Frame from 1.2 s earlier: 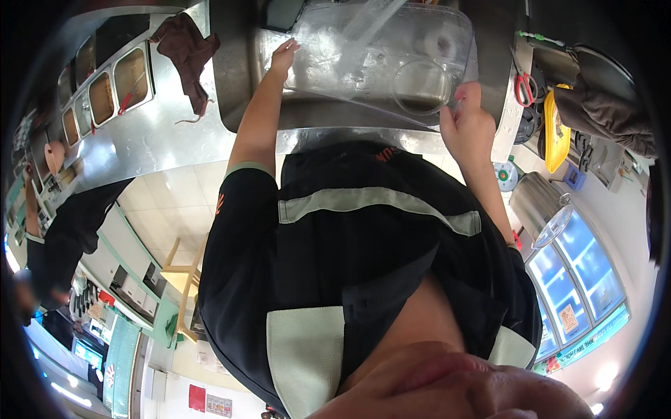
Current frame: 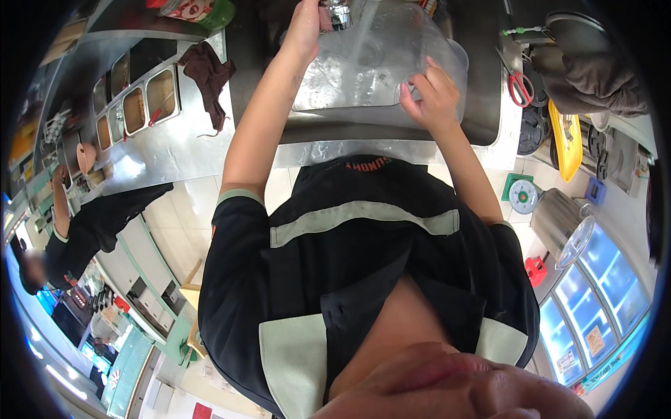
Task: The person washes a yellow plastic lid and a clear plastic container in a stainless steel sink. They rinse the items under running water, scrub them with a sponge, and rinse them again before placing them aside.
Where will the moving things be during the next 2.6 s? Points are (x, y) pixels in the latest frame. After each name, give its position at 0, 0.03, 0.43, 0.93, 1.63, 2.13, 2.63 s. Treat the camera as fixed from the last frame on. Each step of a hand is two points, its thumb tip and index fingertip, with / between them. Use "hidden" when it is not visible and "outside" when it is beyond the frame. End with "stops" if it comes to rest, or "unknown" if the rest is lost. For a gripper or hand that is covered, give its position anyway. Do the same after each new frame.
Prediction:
left hand: outside outside outside outside outside outside (370, 47)/(377, 45)
right hand: (404, 84)/(415, 84) (404, 83)/(415, 83) (397, 82)/(408, 82) (405, 77)/(413, 78) (403, 76)/(411, 78) (408, 74)/(415, 75) (400, 72)/(406, 72)

